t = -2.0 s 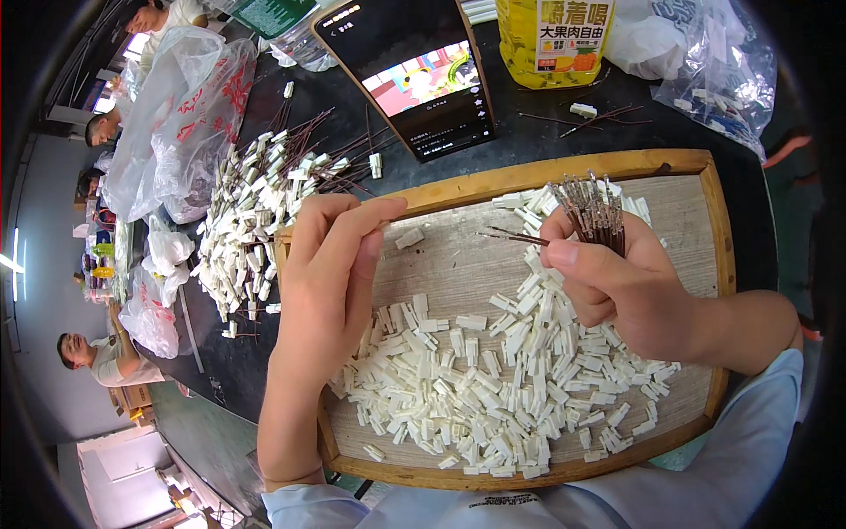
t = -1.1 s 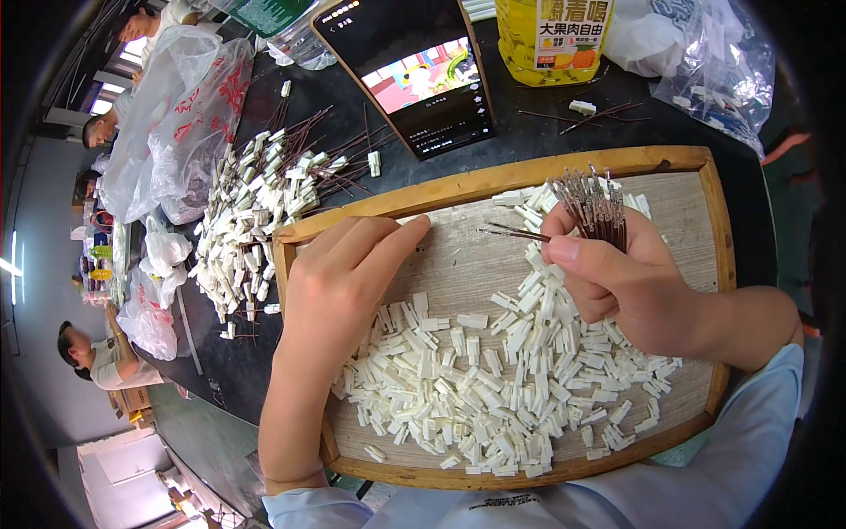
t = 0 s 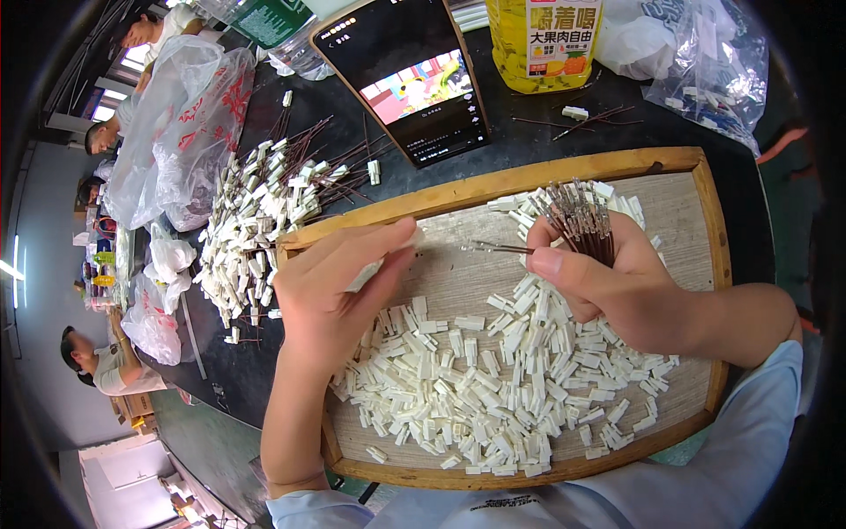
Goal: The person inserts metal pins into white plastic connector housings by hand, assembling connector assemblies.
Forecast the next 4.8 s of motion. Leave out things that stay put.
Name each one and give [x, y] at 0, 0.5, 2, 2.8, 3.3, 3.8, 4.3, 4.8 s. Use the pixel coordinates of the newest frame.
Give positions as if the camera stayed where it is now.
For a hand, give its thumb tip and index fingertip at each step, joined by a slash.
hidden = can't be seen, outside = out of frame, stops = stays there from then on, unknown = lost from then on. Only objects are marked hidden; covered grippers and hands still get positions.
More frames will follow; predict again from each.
bundle of brown wires with metal pins: [583, 225] [597, 264] [624, 241] [569, 284] [587, 206] [596, 237] [600, 267] [590, 292]
white plastic connector housing: [411, 238] [449, 299] [435, 266] hidden hidden hidden hidden hidden
white plastic connector housing: hidden hidden hidden hidden hidden [444, 286] [446, 293] [482, 335]
left hand: [400, 254]/[407, 227] [431, 316]/[439, 281] [414, 277]/[430, 233] [459, 323]/[483, 301] [319, 253]/[311, 222] [442, 298]/[456, 268] [450, 320]/[452, 271] [483, 353]/[491, 308]
right hand: [542, 259]/[541, 262] [536, 308]/[539, 300] [557, 254]/[554, 241] [526, 328]/[530, 318] [561, 225]/[534, 270] [550, 252]/[548, 267] [535, 315]/[537, 314] [532, 342]/[538, 328]

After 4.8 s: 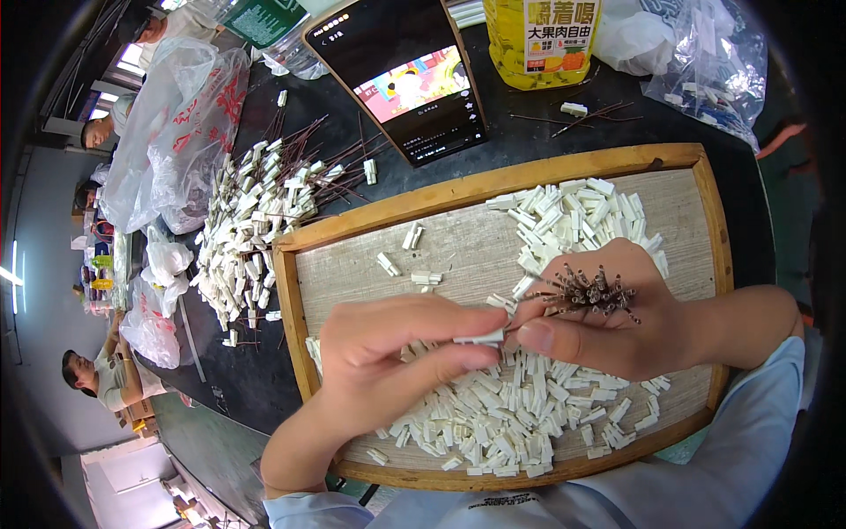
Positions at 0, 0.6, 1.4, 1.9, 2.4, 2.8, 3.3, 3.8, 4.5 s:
bundle of brown wires with metal pins: [591, 294] [546, 262] [603, 259] [610, 264] [603, 274] [579, 244] [595, 264] [608, 291] [597, 305]
white plastic connector housing: [426, 278] [426, 278] [419, 275] [459, 315] [404, 306] hidden hidden hidden hidden
white plastic connector housing: [389, 264] [389, 264] [389, 264] [389, 264] [389, 264] [389, 264] [397, 297] [441, 316] [492, 342]
left hand: [483, 357]/[490, 311] [262, 215]/[246, 196] [418, 299]/[437, 235] [444, 334]/[450, 296] [396, 318]/[391, 290] [356, 270]/[359, 247] [401, 321]/[395, 269] [439, 331]/[405, 291] [469, 359]/[470, 331]
right hand: [533, 345]/[538, 330] [535, 294]/[526, 296] [539, 305]/[545, 308] [537, 314]/[530, 312] [540, 320]/[532, 320] [551, 276]/[531, 279] [545, 304]/[543, 323] [544, 335]/[539, 335] [534, 340]/[543, 336]

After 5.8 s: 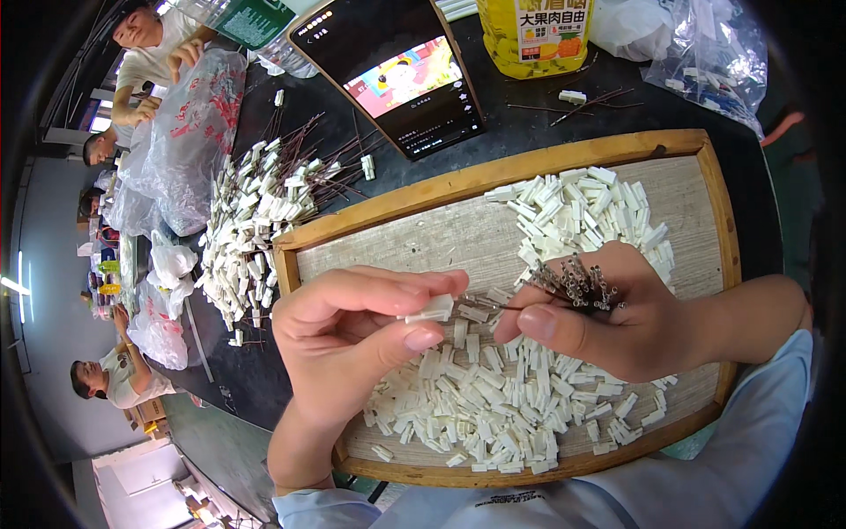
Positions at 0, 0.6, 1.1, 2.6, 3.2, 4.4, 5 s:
bundle of brown wires with metal pins: [576, 286] [568, 318] [560, 274] [575, 276] [543, 250] [583, 293] [585, 250]
white plastic connector housing: [431, 311] [485, 344] hidden hidden hidden hidden hidden
white plastic connector housing: hidden hidden hidden hidden [442, 330] [473, 341] [320, 274]
left hand: [433, 341]/[414, 306] [489, 367]/[472, 342] [374, 288]/[366, 261] [400, 326]/[401, 306] [439, 342]/[449, 316] [450, 359]/[433, 378] [301, 286]/[274, 301]
right hand: [534, 332]/[514, 326] [531, 356]/[521, 345] [533, 317]/[531, 310] [529, 335]/[524, 323] [540, 279]/[524, 291] [536, 334]/[529, 339] [530, 279]/[519, 305]

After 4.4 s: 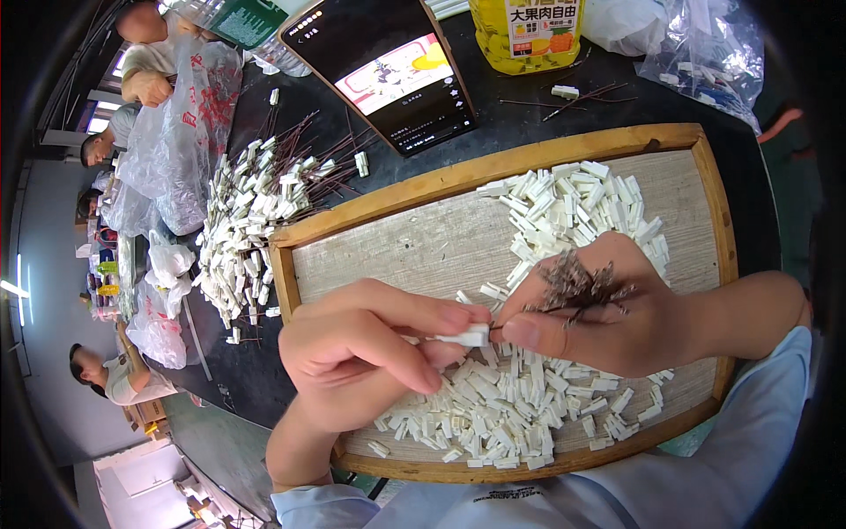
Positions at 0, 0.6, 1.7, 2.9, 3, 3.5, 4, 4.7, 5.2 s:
bundle of brown wires with metal pins: [576, 287] [578, 244] [559, 223] [566, 238] [541, 226] [551, 236] [575, 252] [586, 244] [556, 267]
white plastic connector housing: [465, 336] [312, 270] hidden hidden hidden hidden hidden hidden hidden
white plastic connector housing: hidden [465, 304] [465, 304] [337, 254] hidden hidden hidden hidden hidden
white plastic connector housing: hidden hidden hidden hidden hidden hidden [434, 297] [447, 308] [469, 337]
left hand: [442, 354]/[425, 373] [293, 283]/[267, 298] [419, 316]/[433, 289] [340, 259]/[338, 227] [248, 216]/[235, 195] [480, 337]/[501, 300] [426, 326]/[405, 306] [435, 330]/[414, 335] [459, 356]/[414, 375]
right hand: [528, 329]/[522, 334] [521, 273]/[512, 300] [542, 258]/[534, 293] [523, 303]/[512, 297] [527, 276]/[512, 262] [524, 291]/[521, 289] [527, 310]/[528, 306] [533, 304]/[527, 302] [521, 336]/[516, 333]

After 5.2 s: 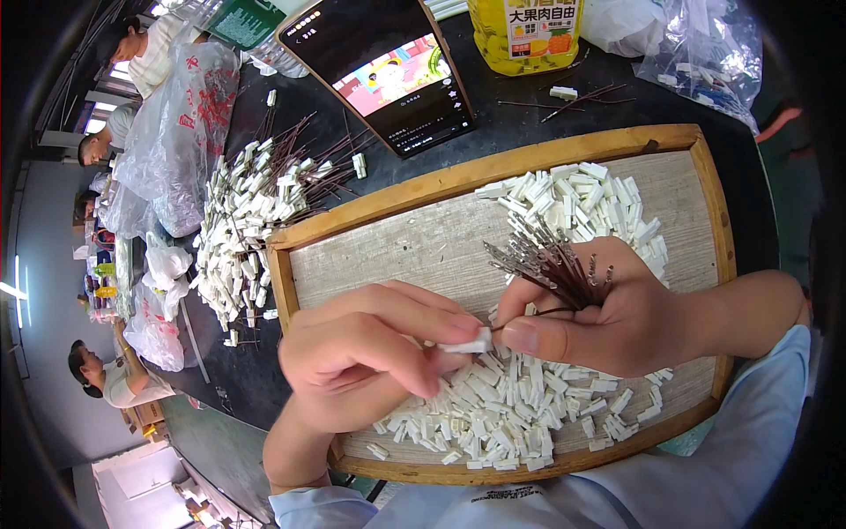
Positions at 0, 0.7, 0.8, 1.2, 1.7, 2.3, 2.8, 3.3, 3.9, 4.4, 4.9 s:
bundle of brown wires with metal pins: [555, 270] [560, 259] [566, 258] [593, 253] [571, 236] [560, 243] [594, 258] [597, 275] [550, 245] [580, 253] [608, 261]
white plastic connector housing: hidden [445, 313] [455, 304] [452, 317] [349, 260] hidden hidden hidden hidden hidden hidden
white plastic connector housing: hidden hidden hidden hidden hidden hidden [437, 304] [458, 330] hidden hidden hidden
white plastic connector housing: hidden hidden hidden hidden hidden hidden [491, 309] [491, 309] [491, 309] [479, 310] [462, 310]
left hand: [458, 360]/[413, 380] [428, 327]/[433, 307] [429, 320]/[437, 299] [432, 323]/[428, 298] [331, 274]/[313, 248] [490, 341]/[510, 308] [434, 318]/[438, 286] [444, 341]/[450, 309] [250, 229]/[234, 197] [465, 315]/[490, 273] [450, 332]/[454, 296]
right hand: [521, 340]/[515, 337] [529, 317]/[527, 308] [525, 331]/[528, 324] [534, 309]/[536, 309] [531, 299]/[515, 268] [530, 292]/[525, 279] [532, 304]/[529, 297] [530, 314]/[530, 305] [524, 288]/[517, 286] [532, 302]/[531, 302] [532, 307]/[535, 303]

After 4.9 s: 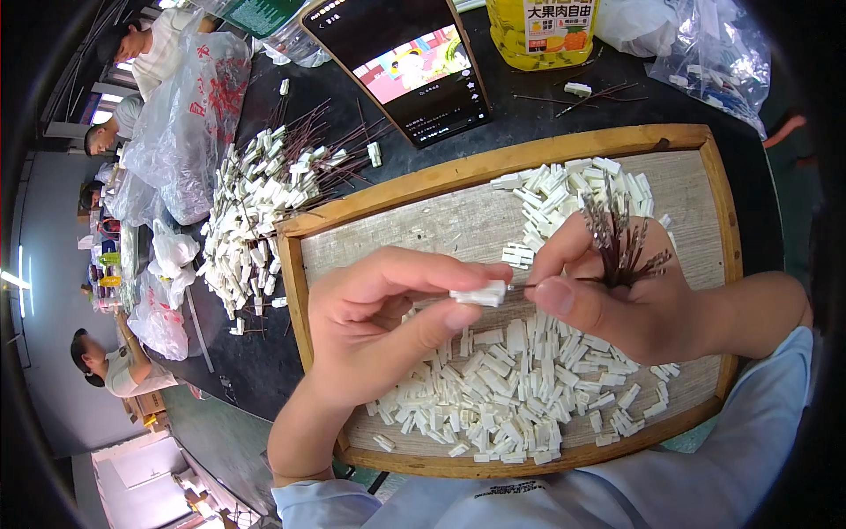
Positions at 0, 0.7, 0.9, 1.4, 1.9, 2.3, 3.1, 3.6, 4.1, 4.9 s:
bundle of brown wires with metal pins: [620, 250] [595, 200] [574, 212] [586, 226] [593, 231] [595, 226] [584, 202] [563, 227] [586, 228] [588, 196]
white plastic connector housing: hidden hidden hidden hidden [446, 270] [451, 272] [261, 180] hidden hidden hidden
white plastic connector housing: hidden hidden hidden [456, 231] [442, 221] [442, 221] [442, 221] [447, 226] [467, 281] hidden
left hand: [465, 316]/[470, 280] [484, 311]/[512, 247] [490, 303]/[509, 263] [433, 269]/[445, 222] [425, 281]/[430, 245] [435, 285]/[435, 253] [256, 194]/[250, 183] [447, 253]/[441, 223] [456, 299]/[477, 261] [412, 269]/[401, 204]
right hand: [545, 294]/[549, 290] [574, 204]/[556, 257] [553, 230]/[548, 258] [538, 276]/[542, 278] [540, 289]/[540, 287] [540, 272]/[544, 283] [545, 232]/[540, 252] [542, 271]/[542, 280] [541, 289]/[542, 280] [555, 220]/[548, 214]

